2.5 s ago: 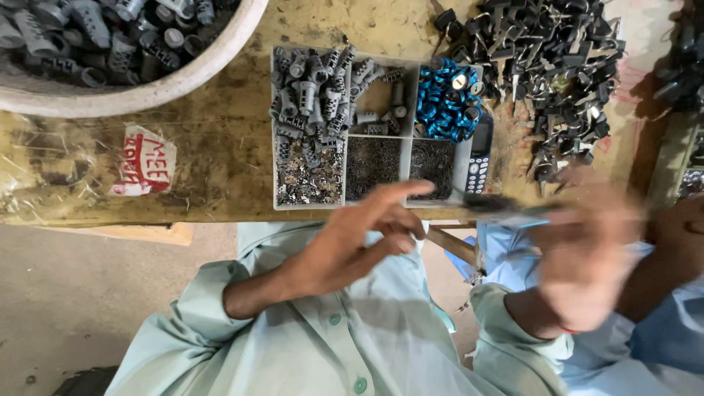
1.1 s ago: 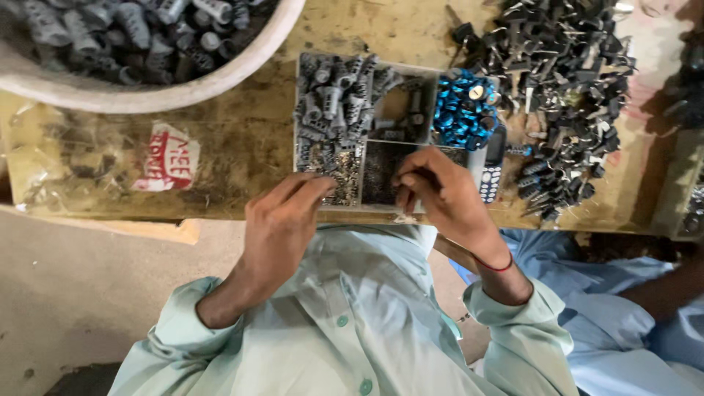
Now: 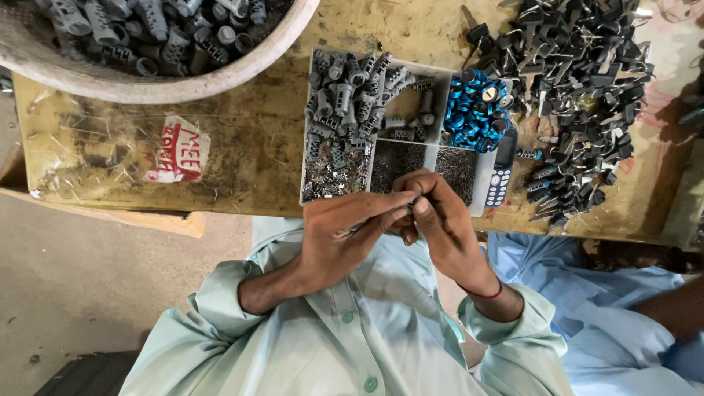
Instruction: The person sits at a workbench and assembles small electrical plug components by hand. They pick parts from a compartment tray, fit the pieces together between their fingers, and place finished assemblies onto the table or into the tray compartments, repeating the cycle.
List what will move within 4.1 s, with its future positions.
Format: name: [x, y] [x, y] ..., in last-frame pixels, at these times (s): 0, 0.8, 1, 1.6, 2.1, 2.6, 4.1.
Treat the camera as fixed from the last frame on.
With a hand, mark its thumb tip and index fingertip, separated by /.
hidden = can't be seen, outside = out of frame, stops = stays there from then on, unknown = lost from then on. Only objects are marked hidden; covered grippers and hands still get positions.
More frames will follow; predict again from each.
small metal lock shutter: [414, 201] [400, 208] [397, 205] [397, 207] [404, 211] [406, 209] [395, 209]
left hand: [394, 213]/[407, 193] [387, 211]/[399, 199] [390, 205]/[387, 198] [392, 209]/[394, 205] [399, 215]/[399, 207] [396, 208]/[402, 204] [391, 210]/[389, 210]
right hand: [420, 201]/[408, 202] [405, 210]/[397, 202] [405, 206]/[415, 189] [443, 190]/[447, 183] [458, 194]/[461, 185] [412, 217]/[417, 207] [417, 209]/[410, 184]

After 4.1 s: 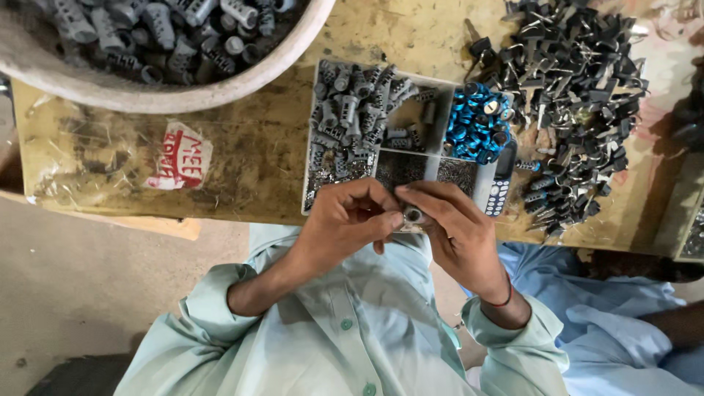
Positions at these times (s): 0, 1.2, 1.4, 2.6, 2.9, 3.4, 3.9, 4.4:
grey lock cylinder: [412, 216] [397, 225] [410, 231] [414, 221] [402, 233] [413, 251] [425, 248] [412, 247]
blue metal cap: hidden hidden [501, 112] [425, 214] [403, 242] [417, 258] [431, 252] [419, 249]
left hand: [395, 217]/[393, 217] [393, 228]/[395, 217] [403, 236]/[408, 227] [385, 248]/[401, 237] [392, 241]/[408, 221] [415, 263]/[427, 239] [426, 258]/[436, 237] [422, 255]/[426, 236]
right hand: [420, 217]/[415, 191] [445, 206]/[441, 199] [496, 120]/[507, 110] [425, 231]/[428, 208] [413, 242]/[418, 215] [432, 252]/[434, 224] [450, 241]/[453, 207] [556, 168]/[569, 165]

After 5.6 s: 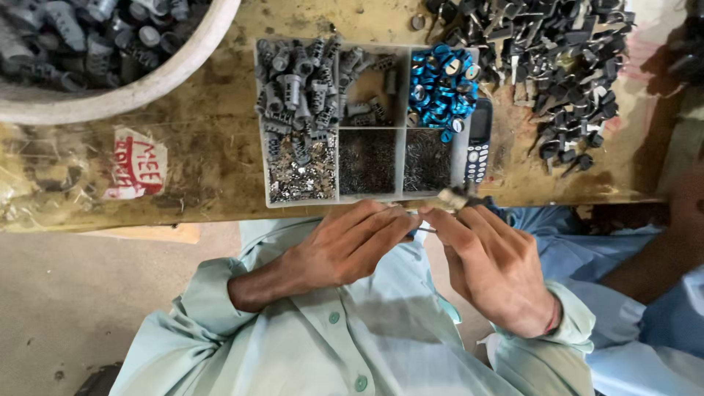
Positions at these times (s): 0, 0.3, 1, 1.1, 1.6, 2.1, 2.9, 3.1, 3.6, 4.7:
grey lock cylinder: [405, 231] [420, 245] [529, 105] stops
blue metal cap: [411, 233] [424, 249] [531, 116] stops
left hand: [382, 229]/[408, 212] [412, 263]/[428, 239] [335, 190]/[347, 170] [327, 189]/[340, 174] [346, 196]/[359, 182] [347, 196]/[360, 183] [309, 188]/[306, 171] [305, 183]/[300, 179] [290, 191]/[285, 185] [307, 192]/[299, 183]
right hand: [449, 228]/[433, 202] [443, 261]/[428, 228] [467, 154]/[473, 146] [450, 146]/[460, 140] [450, 147]/[458, 140] [451, 158]/[458, 146] [379, 186]/[369, 158] [377, 191]/[368, 153] [357, 185]/[354, 157] [376, 169]/[375, 161]

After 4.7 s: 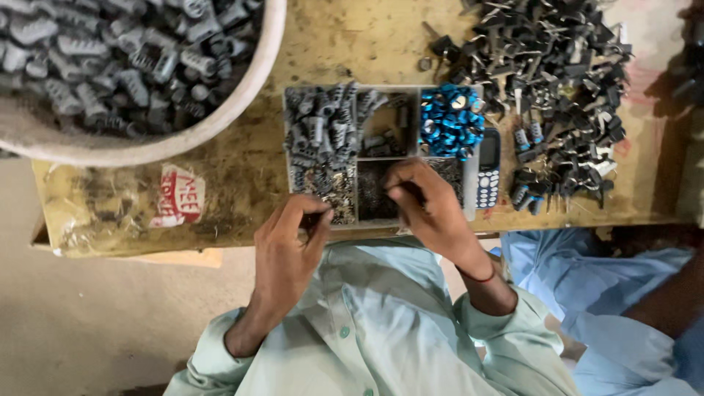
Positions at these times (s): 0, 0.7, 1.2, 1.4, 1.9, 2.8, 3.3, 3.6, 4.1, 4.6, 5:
small metal lock shutter: hidden [399, 214] [395, 219] [393, 222] [385, 222] [390, 224] [392, 227] [386, 221] [368, 210] [392, 212] [395, 214]
left hand: [328, 216]/[321, 208] [385, 220]/[393, 209] [385, 225]/[389, 216] [384, 227]/[386, 218] [381, 225]/[378, 211] [381, 226]/[385, 224] [380, 229]/[384, 227] [375, 222]/[379, 219] [357, 216]/[362, 205] [379, 219]/[382, 203] [382, 223]/[387, 205]
right hand: [392, 193]/[390, 185] [405, 212]/[392, 213] [404, 216]/[401, 208] [403, 220]/[402, 210] [395, 220]/[400, 210] [397, 225]/[400, 211] [401, 224]/[404, 215] [404, 222]/[410, 211] [385, 218]/[386, 202] [399, 210]/[389, 217] [401, 214]/[391, 215]

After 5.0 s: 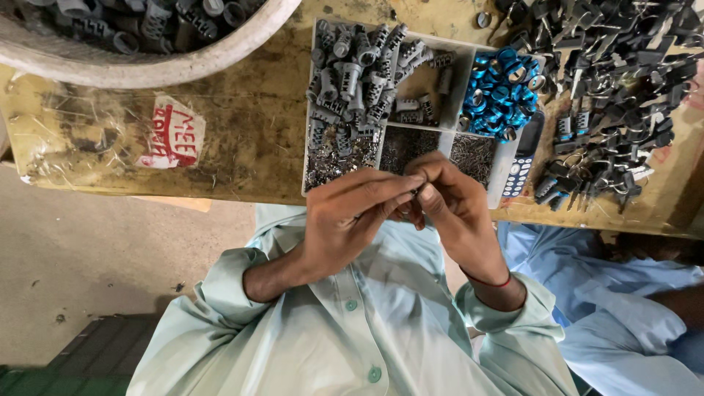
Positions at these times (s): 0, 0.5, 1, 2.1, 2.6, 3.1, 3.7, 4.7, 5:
grey lock cylinder: hidden hidden hidden hidden hidden hidden hidden [415, 56] [417, 92]
black-headed keys on a ring: [506, 6] [506, 6] [506, 6] [506, 6] outside outside [512, 2] stops
small metal lock shutter: [418, 189] [406, 199] [420, 198] [409, 203] [409, 207] [406, 212] [404, 212] [409, 203] [408, 198]
left hand: [403, 198]/[415, 178] [398, 202]/[403, 192] [408, 199]/[412, 191] [405, 208]/[407, 205] [403, 213]/[405, 208] [400, 216]/[405, 209] [397, 216]/[400, 211] [401, 205]/[402, 202] [399, 198]/[404, 196]
right hand: [424, 189]/[411, 189] [457, 181]/[460, 175] [467, 187]/[471, 177] [550, 81]/[534, 88] [513, 22]/[513, 8] [477, 16]/[475, 18] [543, 28]/[544, 33] [419, 55]/[432, 48] [427, 99]/[433, 87]

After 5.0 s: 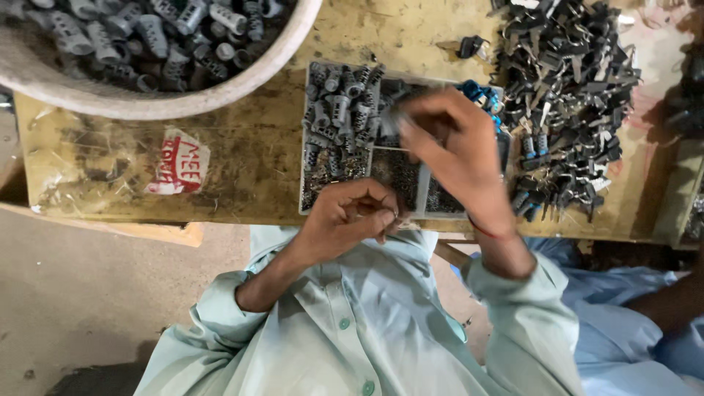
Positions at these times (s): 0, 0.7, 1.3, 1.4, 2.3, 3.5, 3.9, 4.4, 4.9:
grey lock cylinder: [396, 121] [408, 211] [404, 217] [402, 217] [406, 211] [416, 226] [414, 219] [408, 251] [412, 237]
blue metal cap: hidden hidden hidden hidden hidden [421, 221] [418, 237] [414, 257] [419, 241]
left hand: [387, 215]/[391, 213] [394, 216]/[389, 218] [393, 224]/[384, 226] [390, 221]/[382, 224] [400, 235]/[395, 209] [393, 245]/[405, 232] [385, 259]/[416, 233] [401, 260]/[420, 240] [409, 249]/[427, 227]
right hand: [405, 127]/[409, 116] [418, 203]/[412, 194] [423, 218]/[411, 207] [424, 217]/[410, 208] [413, 224]/[414, 201] [435, 235]/[426, 214] [419, 242]/[419, 195] [489, 233]/[485, 212] [541, 222]/[549, 203]

